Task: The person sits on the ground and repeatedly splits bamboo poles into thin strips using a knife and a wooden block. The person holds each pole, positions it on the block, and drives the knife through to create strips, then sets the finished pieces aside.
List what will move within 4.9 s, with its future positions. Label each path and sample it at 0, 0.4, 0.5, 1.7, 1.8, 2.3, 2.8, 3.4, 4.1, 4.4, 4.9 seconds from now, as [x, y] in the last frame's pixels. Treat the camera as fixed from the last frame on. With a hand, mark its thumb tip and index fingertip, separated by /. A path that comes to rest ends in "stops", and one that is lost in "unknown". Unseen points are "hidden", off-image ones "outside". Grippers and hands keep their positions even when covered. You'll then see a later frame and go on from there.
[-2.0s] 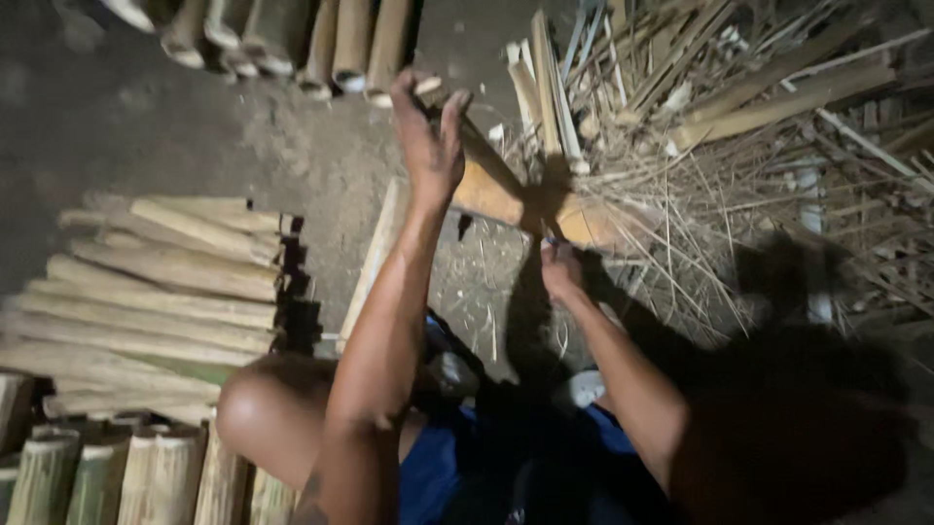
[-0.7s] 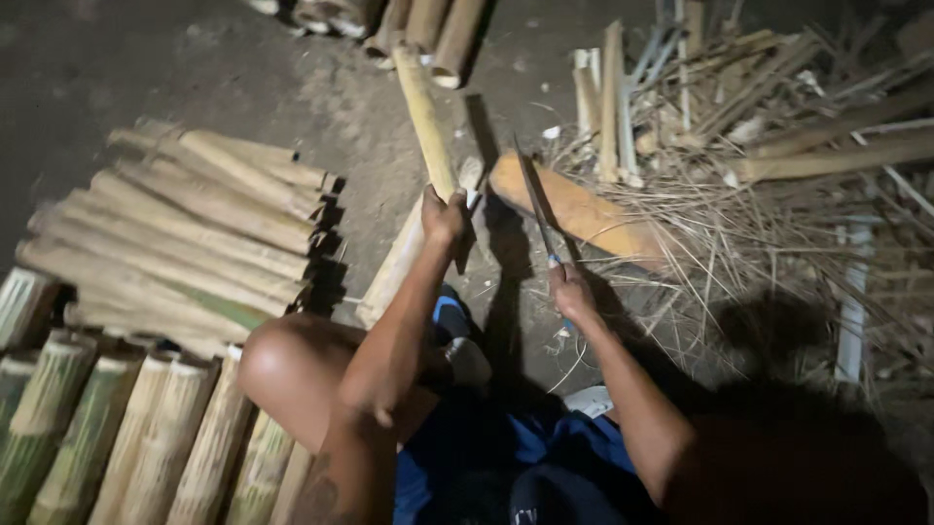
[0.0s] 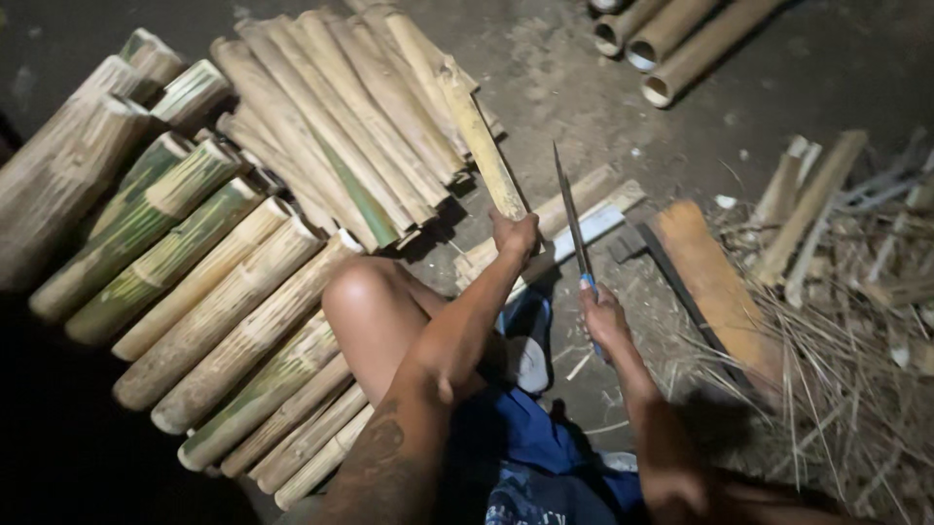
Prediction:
long knife with blue handle: [574, 230] [540, 228] [537, 225] [561, 228] [573, 220] [754, 213] outside outside outside outside outside
yellowish bamboo slat: [485, 153] [423, 113] [408, 103] [401, 125] stops
pale split bamboo piece: [584, 230] [584, 230] [584, 230] [556, 262] [554, 254] [712, 183] outside outside outside outside outside
left hand: [534, 218]/[505, 210] [479, 176]/[442, 171] [466, 168]/[424, 168] [536, 280]/[532, 264] [539, 255]/[524, 242] [650, 196]/[649, 171] [909, 393]/outside [881, 462]/outside outside outside outside
right hand: [584, 286]/[583, 300] [552, 275]/[557, 290] [549, 276]/[554, 289] [563, 296]/[572, 302] [572, 292]/[580, 299] [690, 331]/[684, 338] [902, 518]/outside outside outside [933, 507]/outside outside

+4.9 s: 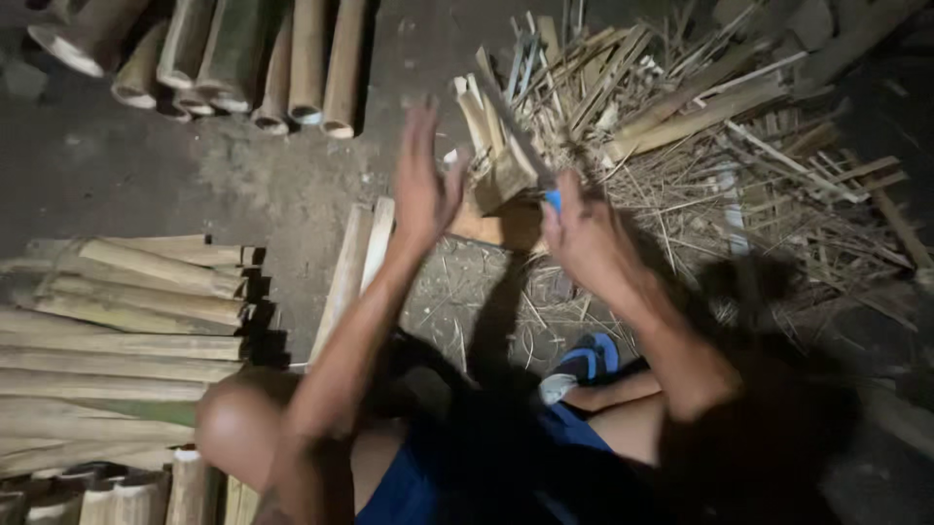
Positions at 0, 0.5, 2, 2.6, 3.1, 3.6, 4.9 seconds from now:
long knife with blue handle: [520, 143] [464, 140] [479, 175] [502, 201] [460, 203] [511, 215] [514, 216]
pale split bamboo piece: [505, 178] [501, 186] [516, 147] [503, 123] [392, 162] [482, 101] [481, 104]
narrow brown bamboo offcut: hidden hidden hidden hidden [415, 142] hidden [514, 68]
left hand: [469, 151]/[432, 100] [490, 58]/[462, 52] [451, 126]/[440, 115] [461, 90]/[464, 67] [304, 107]/[313, 98] [486, 85]/[488, 63] [496, 79]/[475, 45]
right hand: [543, 221]/[556, 187] [538, 202]/[549, 187] [526, 229]/[520, 202] [514, 245]/[522, 220] [455, 275]/[465, 266] [508, 234]/[522, 212] [517, 230]/[523, 196]

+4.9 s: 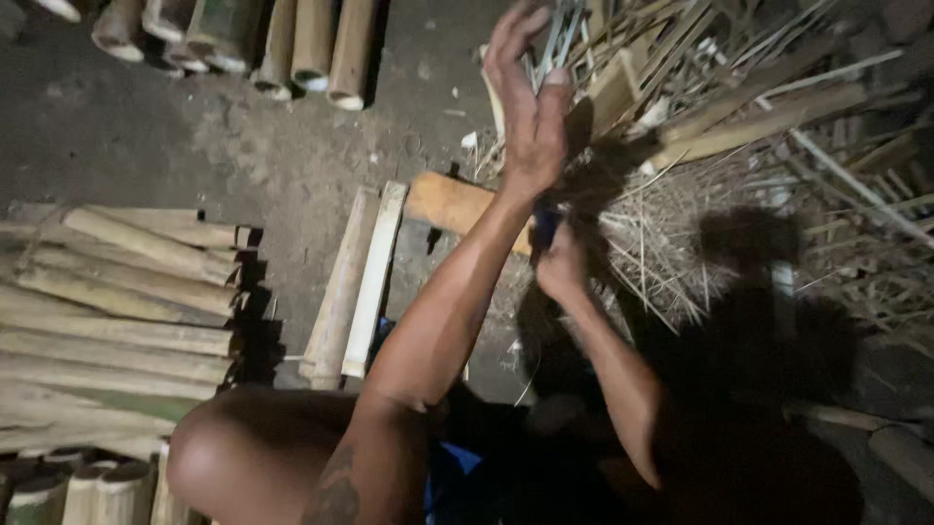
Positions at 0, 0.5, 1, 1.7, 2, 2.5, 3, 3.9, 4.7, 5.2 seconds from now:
long knife with blue handle: [546, 222] [519, 226] [521, 219] [594, 194] [609, 205] [517, 209] [526, 223] [507, 219] [508, 224] [488, 211]
pale split bamboo piece: [533, 109] [479, 139] [480, 127] [478, 153] [464, 181] [492, 216] [499, 225] [486, 213] [472, 215] [471, 203]
narrow brown bamboo offcut: [606, 102] [587, 121] [578, 101] [518, 82] [566, 174] stops
left hand: [557, 80]/[533, 29] [473, 104]/[449, 46] [481, 93]/[461, 38] [440, 73]/[416, 33] [437, 123]/[423, 99] [486, 185]/[473, 177] [493, 190]/[484, 183] [468, 170]/[459, 160] [458, 188]/[443, 129] [472, 172]/[446, 155]
right hand: [548, 238]/[559, 200] [526, 253]/[531, 224] [530, 245]/[542, 233] [603, 243]/[612, 235] [614, 268]/[628, 251] [556, 290]/[551, 300] [543, 278]/[551, 264] [520, 273]/[523, 272] [536, 284]/[532, 300] [521, 281]/[529, 264]

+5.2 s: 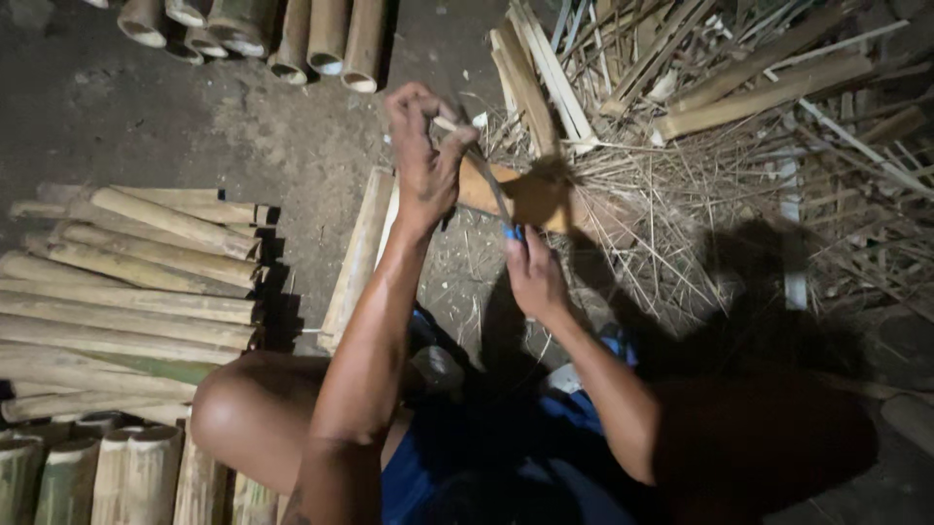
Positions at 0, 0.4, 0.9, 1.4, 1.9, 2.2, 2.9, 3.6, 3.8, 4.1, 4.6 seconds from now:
long knife with blue handle: [487, 178] [518, 195] [481, 173] [519, 207] [507, 192] [530, 209] [563, 221] [500, 206] [515, 237] [514, 216] [531, 226]
pale split bamboo piece: [467, 152] [481, 155] [466, 151] [460, 147] [464, 150] [460, 161] [493, 147] [480, 171] [474, 187] [468, 198] [466, 187]
left hand: [468, 122]/[445, 106] [475, 110]/[449, 106] [450, 106]/[432, 114] [438, 103]/[419, 113] [447, 111]/[431, 114] [419, 141]/[411, 122] [502, 160]/[506, 134] [430, 130]/[444, 114] [405, 139]/[429, 137] [405, 138]/[431, 144] [393, 132]/[415, 137]
right hand: [517, 243]/[526, 230] [538, 244]/[542, 259] [508, 219]/[508, 216] [526, 239]/[532, 239] [523, 245]/[523, 245] [542, 258]/[544, 266] [559, 268]/[561, 275] [523, 261]/[523, 245] [516, 258]/[520, 249] [536, 254]/[538, 253] [539, 258]/[546, 261]

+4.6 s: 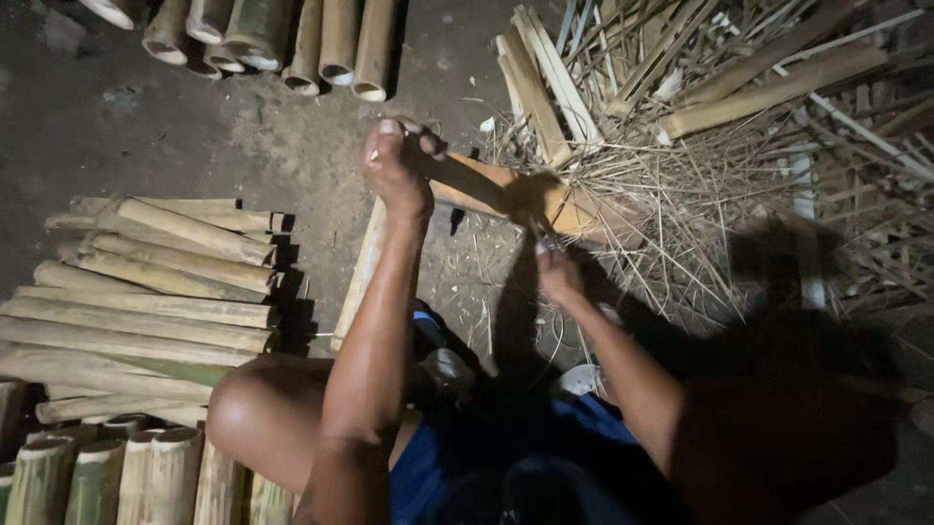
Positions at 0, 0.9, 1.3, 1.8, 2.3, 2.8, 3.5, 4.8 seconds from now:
long knife with blue handle: [533, 219] [495, 174] [528, 201] [536, 209] [520, 195] [397, 202] [331, 248] [346, 224]
pale split bamboo piece: [460, 178] [470, 139] [466, 146] [454, 148] [412, 144] [281, 178] [177, 243] [194, 247]
tan half-round bamboo piece: [362, 270] [362, 270] [362, 270] [362, 270] [362, 270] [362, 270] [362, 270] [236, 274]
left hand: [386, 126]/[409, 131] [474, 114]/[437, 84] [455, 104]/[420, 87] [421, 91]/[380, 83] [443, 170]/[433, 170] [327, 208]/[316, 206] [248, 260]/[228, 266] [363, 271]/[341, 274]
right hand: [541, 250]/[549, 253] [523, 237]/[526, 235] [539, 234]/[545, 238] [540, 239]/[546, 246] [535, 246]/[537, 250] [442, 245]/[451, 261] [385, 277]/[402, 290] [398, 281]/[413, 278]

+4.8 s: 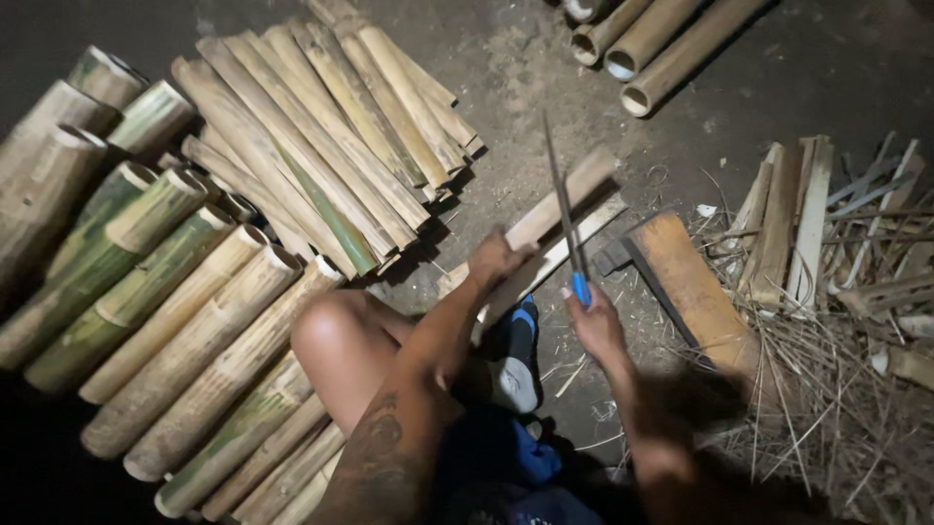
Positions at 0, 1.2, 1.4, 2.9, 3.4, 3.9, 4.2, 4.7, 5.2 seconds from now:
long knife with blue handle: [563, 211] outside outside outside outside outside [916, 328] [890, 328] [850, 318]
tan half-round bamboo piece: [540, 219] [864, 374] [864, 378] [910, 355] [916, 357] [894, 353] [909, 348] outside outside
left hand: [527, 251]/[502, 237] [856, 422]/[917, 361] [855, 424]/[922, 366] [836, 350]/[864, 274] outside outside outside outside outside
right hand: [565, 291]/[573, 297] [905, 501]/outside [898, 495]/[933, 465] outside outside [921, 439]/outside [909, 440]/outside [900, 442]/[923, 421] [853, 398]/[863, 394]

